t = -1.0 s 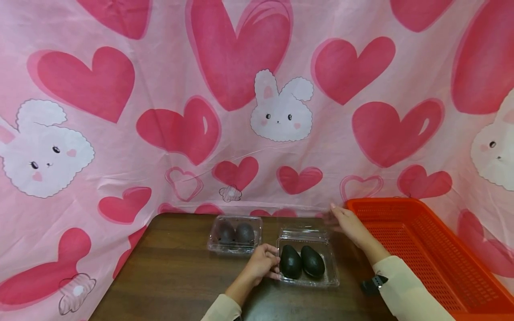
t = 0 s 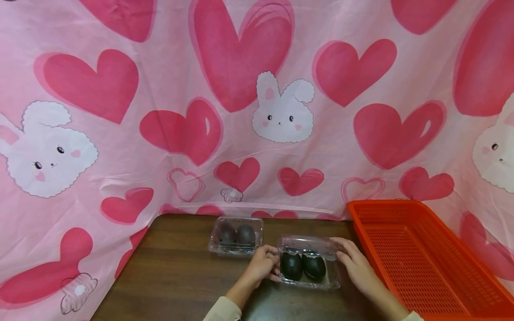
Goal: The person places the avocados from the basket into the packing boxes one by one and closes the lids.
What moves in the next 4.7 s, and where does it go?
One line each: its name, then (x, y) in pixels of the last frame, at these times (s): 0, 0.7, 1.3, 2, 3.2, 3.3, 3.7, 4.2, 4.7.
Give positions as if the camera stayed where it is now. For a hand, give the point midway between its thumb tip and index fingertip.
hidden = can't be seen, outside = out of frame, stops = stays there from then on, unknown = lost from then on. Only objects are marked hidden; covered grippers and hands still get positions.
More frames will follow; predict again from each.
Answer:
clear plastic clamshell box with two avocados: (308, 262) (307, 263) (307, 264) (307, 262) (304, 251) (302, 248) (300, 242) (300, 241) hidden
left hand: (280, 259) (281, 261) (282, 266) (283, 270) (280, 260) (280, 258) (278, 250) (278, 248) unknown
right hand: (335, 247) (340, 268) (338, 276) (337, 276) (334, 262) (333, 259) (329, 252) (328, 250) unknown

